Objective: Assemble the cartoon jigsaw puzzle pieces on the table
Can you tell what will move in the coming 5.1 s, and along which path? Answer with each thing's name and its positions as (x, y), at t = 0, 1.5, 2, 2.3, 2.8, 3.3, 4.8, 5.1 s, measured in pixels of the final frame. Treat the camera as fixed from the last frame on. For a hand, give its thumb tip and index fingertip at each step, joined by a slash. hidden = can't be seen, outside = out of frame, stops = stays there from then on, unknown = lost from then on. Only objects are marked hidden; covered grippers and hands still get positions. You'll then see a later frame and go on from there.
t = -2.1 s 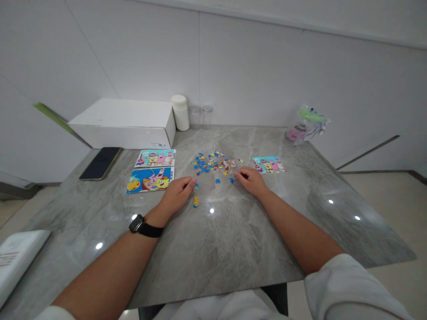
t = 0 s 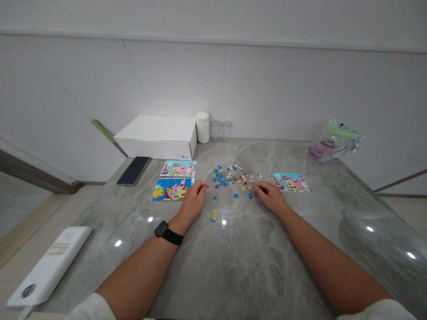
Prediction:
blue and yellow puzzle piece: hidden hidden (221, 175) (219, 175) (214, 191) (217, 194) (215, 218) (216, 219)
left hand: (205, 187)/(208, 188) (220, 182)/(223, 178) (222, 181)/(223, 179) (222, 178)/(219, 179) (216, 192)/(213, 192) (220, 199)/(218, 193) (212, 215)/(210, 212) (212, 215)/(211, 212)
right hand: (256, 188)/(253, 189) (255, 188)/(251, 188) (255, 188)/(250, 188) (255, 188)/(250, 189) (256, 188)/(251, 188) (233, 205)/(230, 197) (220, 223)/(217, 221) (219, 222)/(217, 221)

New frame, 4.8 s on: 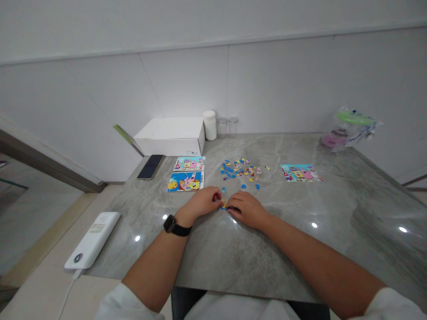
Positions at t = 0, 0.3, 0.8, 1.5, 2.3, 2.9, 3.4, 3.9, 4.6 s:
left hand: (221, 203)/(220, 201) (222, 204)/(220, 201) (221, 203)/(220, 201) (221, 203)/(220, 201) (218, 183)/(212, 193) (219, 175)/(221, 173) (223, 177)/(224, 176) (223, 178)/(224, 179) (220, 175)/(221, 177)
right hand: (229, 210)/(226, 209) (228, 210)/(226, 209) (228, 212)/(227, 211) (229, 213)/(225, 211) (238, 197)/(233, 199) (237, 198)/(232, 199) (237, 197)/(233, 199) (244, 182)/(239, 182) (232, 171)/(232, 169)

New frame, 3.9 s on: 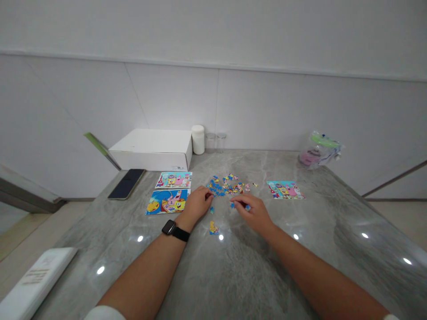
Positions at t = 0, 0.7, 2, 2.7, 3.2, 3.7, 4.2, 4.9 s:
blue puzzle piece: hidden (220, 184) (214, 184) (213, 187) (215, 189) (211, 204) stops
left hand: (211, 196)/(212, 197) (208, 193)/(209, 195) (214, 189)/(212, 193) (214, 190)/(213, 195) (209, 206)/(203, 204) (210, 213)/(204, 207) stops
right hand: (235, 203)/(230, 203) (220, 188)/(221, 186) (216, 187)/(215, 186) (216, 189)/(215, 189) (218, 193)/(216, 193) (214, 202)/(211, 202) stops

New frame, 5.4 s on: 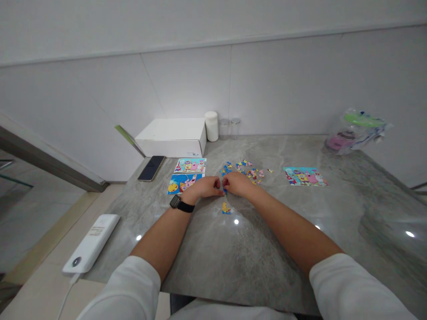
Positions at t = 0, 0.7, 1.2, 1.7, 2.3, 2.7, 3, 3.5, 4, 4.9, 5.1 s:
blue puzzle piece: hidden hidden hidden hidden hidden hidden (231, 175) (235, 172) (233, 175) (234, 181) (236, 183)
left hand: (224, 194)/(218, 189) (218, 175)/(216, 181) (203, 180)/(204, 176) (203, 180)/(205, 176) (210, 165)/(210, 162) (227, 174)/(227, 170) (231, 180)/(230, 177) (233, 177)/(235, 175) (234, 179)/(234, 176) (235, 183)/(231, 185) (236, 186)/(233, 187)
right hand: (227, 186)/(224, 187) (261, 163)/(258, 161) (266, 175)/(262, 174) (265, 176)/(261, 175) (264, 175)/(260, 175) (263, 176)/(259, 175) (263, 177)/(258, 176) (261, 177)/(257, 177) (261, 180)/(257, 179) (240, 183)/(237, 184) (240, 181)/(238, 186)

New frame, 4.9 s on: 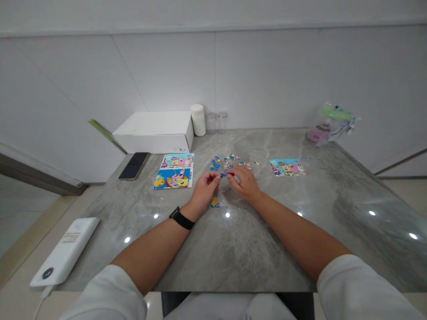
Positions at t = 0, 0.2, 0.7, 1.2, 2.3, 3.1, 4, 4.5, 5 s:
blue puzzle piece: (222, 175) (224, 176) (225, 177) (222, 175) (216, 182) stops
left hand: (223, 177)/(220, 178) (225, 179)/(221, 181) (223, 180)/(220, 183) (221, 179)/(219, 181) (212, 181)/(213, 181) (212, 181)/(212, 183) (212, 181)/(212, 182) (211, 177)/(211, 181) (206, 167)/(204, 179)
right hand: (228, 176)/(225, 177) (228, 175)/(226, 179) (227, 175)/(225, 179) (225, 178)/(220, 178) (220, 185)/(218, 185) (220, 185)/(217, 185) (226, 184)/(217, 183) (248, 163)/(242, 161) (255, 159)/(250, 156)

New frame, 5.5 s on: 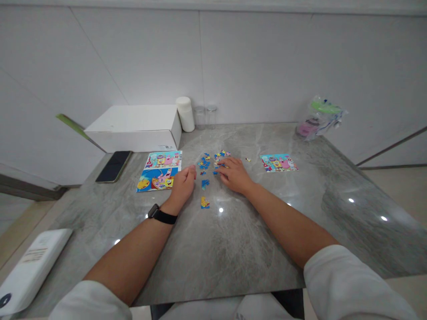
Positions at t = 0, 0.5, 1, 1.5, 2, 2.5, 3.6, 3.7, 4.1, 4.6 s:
dark blue puzzle piece: (216, 173) (216, 173) (215, 175) (211, 173) (210, 175) (209, 176) (208, 182) stops
left hand: (193, 166)/(193, 179) (196, 167)/(195, 180) (198, 169)/(198, 180) (209, 178)/(208, 178) (207, 176)/(207, 178) (208, 176)/(207, 179) (206, 181)/(206, 180) stops
right hand: (221, 174)/(215, 173) (218, 179)/(213, 175) (215, 178)/(216, 178) (212, 173)/(212, 171) (211, 175)/(211, 173) (212, 178)/(207, 173) (213, 183)/(210, 184) stops

